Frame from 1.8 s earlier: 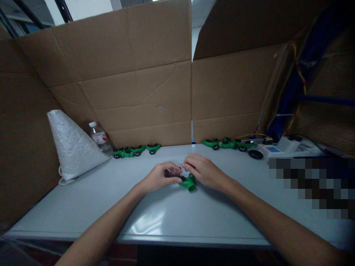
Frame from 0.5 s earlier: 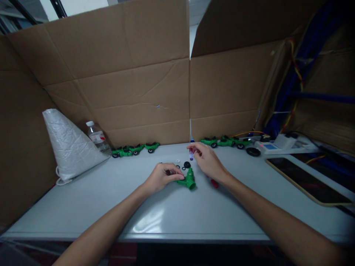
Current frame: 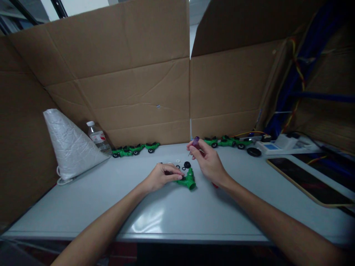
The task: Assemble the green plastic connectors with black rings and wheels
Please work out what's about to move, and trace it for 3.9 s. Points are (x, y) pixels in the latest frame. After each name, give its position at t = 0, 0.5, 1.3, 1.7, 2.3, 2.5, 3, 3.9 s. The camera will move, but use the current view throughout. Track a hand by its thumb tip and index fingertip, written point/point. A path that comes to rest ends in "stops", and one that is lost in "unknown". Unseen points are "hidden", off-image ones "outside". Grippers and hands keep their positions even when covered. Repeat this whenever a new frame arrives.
purple-handled screwdriver: (194, 146) (184, 158) (183, 159) (184, 156) (184, 155) (184, 156) (183, 156) (180, 155)
right hand: (191, 147)/(188, 148) (183, 160)/(179, 147) (181, 161)/(180, 149) (180, 158)/(182, 152) (182, 154)/(178, 155) (181, 157)/(181, 158) (181, 155)/(181, 156) (176, 157)/(176, 152)

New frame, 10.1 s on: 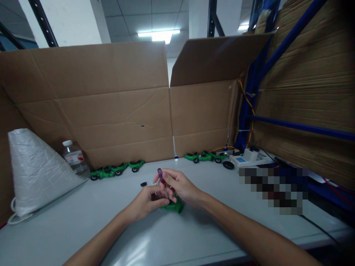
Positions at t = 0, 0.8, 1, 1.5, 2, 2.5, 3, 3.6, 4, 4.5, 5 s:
right hand: (163, 172)/(158, 182) (161, 176)/(158, 181) (157, 184)/(160, 183) (160, 180)/(163, 179) (158, 181)/(165, 179) (159, 182)/(163, 179) (162, 174)/(160, 177) (160, 178)/(159, 183) (161, 177)/(158, 181) (160, 178)/(159, 184) (159, 180)/(162, 181)

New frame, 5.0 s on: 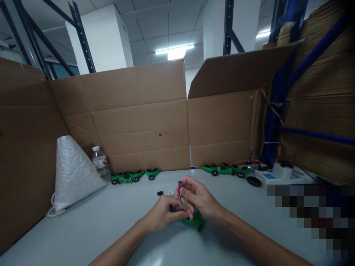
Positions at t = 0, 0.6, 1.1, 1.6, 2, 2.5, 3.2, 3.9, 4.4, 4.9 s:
green plastic Y connector: (195, 221) (195, 223) (196, 222) (195, 223) (196, 222) (196, 223) (196, 223) (196, 222) (189, 222) (187, 221)
purple-handled screwdriver: (183, 194) (183, 191) (184, 189) (183, 189) (182, 189) (183, 189) (182, 187) (181, 188) (196, 170) (207, 179)
left hand: (190, 217)/(191, 219) (191, 218)/(192, 220) (191, 218)/(191, 220) (191, 218)/(192, 222) (191, 217)/(192, 221) (191, 218)/(192, 222) (192, 218)/(192, 223) (191, 217)/(193, 223) (184, 216)/(184, 217) (162, 183)/(162, 188)
right hand: (180, 188)/(181, 191) (179, 191)/(184, 190) (179, 190)/(183, 189) (179, 192)/(182, 192) (179, 190)/(180, 193) (179, 189)/(182, 192) (182, 186)/(179, 189) (181, 188)/(181, 193) (193, 172)/(192, 177) (205, 180)/(208, 181)

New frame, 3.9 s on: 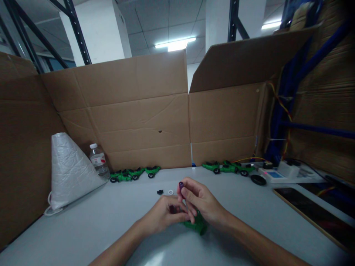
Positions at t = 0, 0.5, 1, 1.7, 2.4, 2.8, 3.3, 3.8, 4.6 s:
green plastic Y connector: (197, 224) (191, 223) (188, 222) (188, 222) (188, 222) (188, 222) (188, 222) (188, 222) (179, 197)
purple-handled screwdriver: (183, 195) (199, 171) (209, 178) (212, 182) (221, 195) stops
small black valve knob: (160, 192) (160, 192) (160, 192) (159, 194) (178, 192) (178, 191) (178, 191) (180, 193) (188, 181)
left hand: (193, 219)/(194, 224) (185, 217)/(185, 218) (162, 182)/(162, 186) (163, 194)/(161, 192) (178, 196)/(179, 192) (176, 194)/(175, 185) (178, 196)/(177, 190) (183, 202)/(176, 199) (188, 213)/(179, 194)
right hand: (181, 188)/(181, 193) (194, 171)/(193, 176) (207, 178)/(209, 179) (206, 175)/(209, 174) (176, 195)/(177, 198) (178, 195)/(175, 192) (179, 192)/(178, 194) (182, 188)/(182, 190) (190, 180)/(189, 182)

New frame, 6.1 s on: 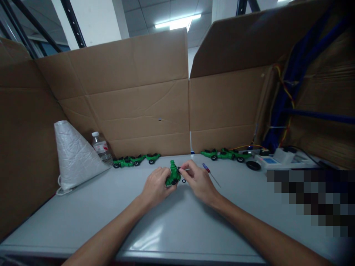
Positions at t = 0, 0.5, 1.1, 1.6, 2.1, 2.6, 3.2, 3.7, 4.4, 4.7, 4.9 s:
green plastic Y connector: (174, 175) (177, 177) (176, 178) (176, 182) (178, 176) (181, 198) stops
small black valve knob: (179, 168) (180, 170) (179, 172) (179, 173) (182, 169) (182, 201) (182, 197) stops
left hand: (174, 182)/(170, 182) (179, 185)/(173, 184) (182, 192)/(172, 184) (171, 171)/(173, 165) (179, 184)/(175, 168) (162, 163)/(165, 168) (170, 175)/(171, 178) stops
right hand: (180, 171)/(182, 172) (180, 168)/(179, 171) (177, 173)/(177, 178) (179, 171)/(179, 173) (183, 166)/(184, 168) (176, 186)/(178, 189) (195, 167)/(195, 166) (181, 180)/(176, 182) (183, 176)/(182, 179) (179, 182)/(178, 183) (180, 182)/(181, 185)

